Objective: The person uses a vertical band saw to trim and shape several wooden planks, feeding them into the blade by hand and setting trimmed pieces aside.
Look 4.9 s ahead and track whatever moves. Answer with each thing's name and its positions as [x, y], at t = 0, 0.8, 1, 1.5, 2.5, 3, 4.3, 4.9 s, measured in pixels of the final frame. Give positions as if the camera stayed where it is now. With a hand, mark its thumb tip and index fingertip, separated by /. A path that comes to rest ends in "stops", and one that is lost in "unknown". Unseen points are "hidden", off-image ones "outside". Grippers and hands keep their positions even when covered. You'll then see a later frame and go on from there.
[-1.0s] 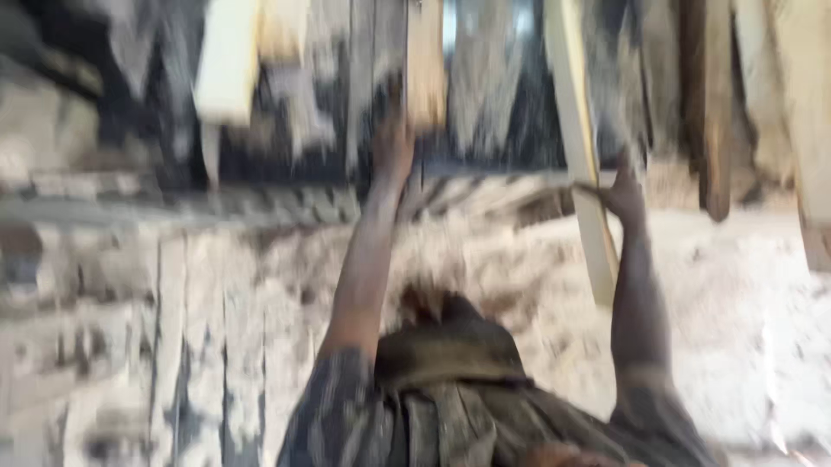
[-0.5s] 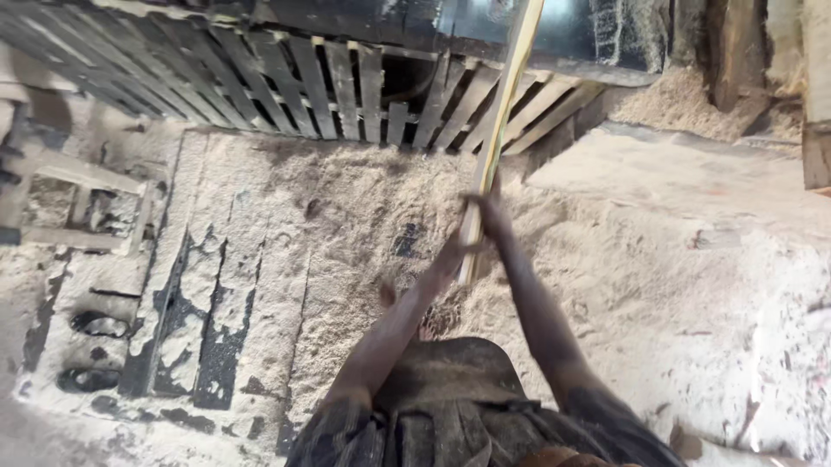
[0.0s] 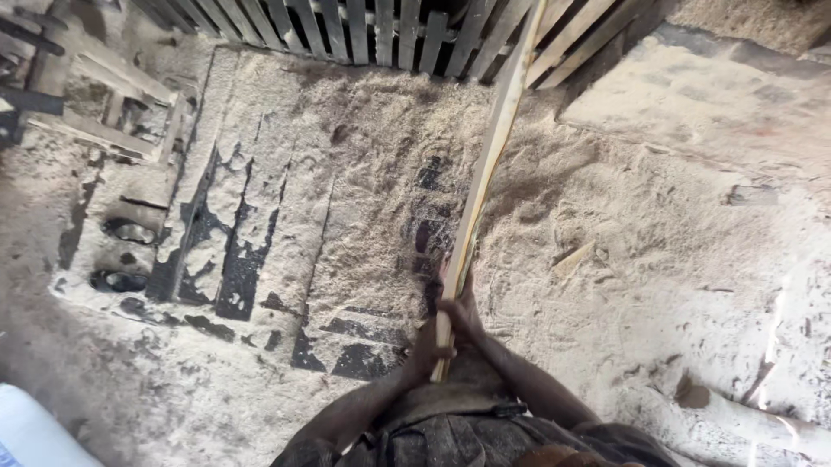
thin wooden plank with greenish bark edge: [488, 175] [490, 174] [499, 151] [506, 58] outside outside hidden hidden
thick pale wooden plank: hidden outside outside outside outside outside [470, 167] [468, 166]
left hand: [455, 354]/[451, 319] [484, 350]/[475, 306] [484, 332]/[477, 288] [486, 251]/[488, 226] [539, 27]/outside outside [455, 324]/[454, 294] [454, 331]/[455, 298]
right hand: [441, 304]/[466, 259] [462, 299]/[492, 242] [465, 277]/[498, 219] [468, 187]/[507, 132] outside outside [435, 286]/[478, 241] [437, 288]/[485, 234]

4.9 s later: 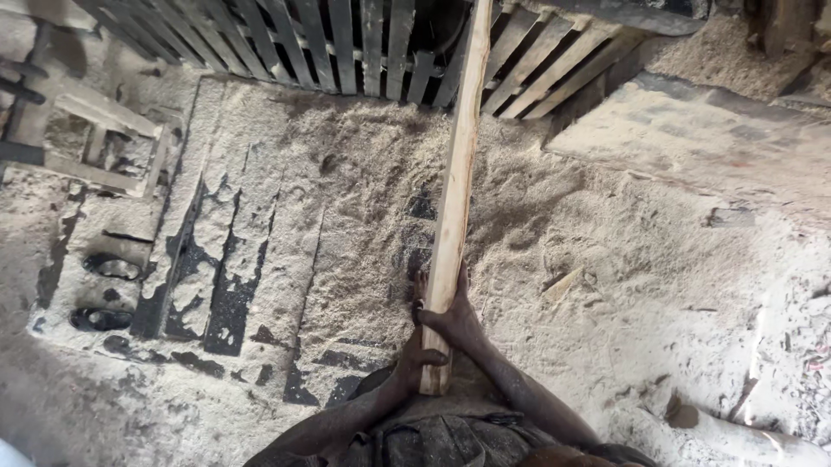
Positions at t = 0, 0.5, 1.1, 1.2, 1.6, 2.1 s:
thick pale wooden plank: [457, 188] [465, 178] [477, 128] [476, 124] [495, 73] [515, 28]
left hand: [440, 355]/[442, 321] [430, 351]/[438, 310] [435, 308]/[443, 271] [441, 297]/[449, 269] [455, 235]/[459, 212] [479, 167]/[468, 97]
right hand: [422, 312]/[470, 258] [418, 303]/[467, 255] [421, 263]/[476, 215] [419, 250]/[475, 201] [438, 175]/[492, 132] [461, 97]/[506, 81]

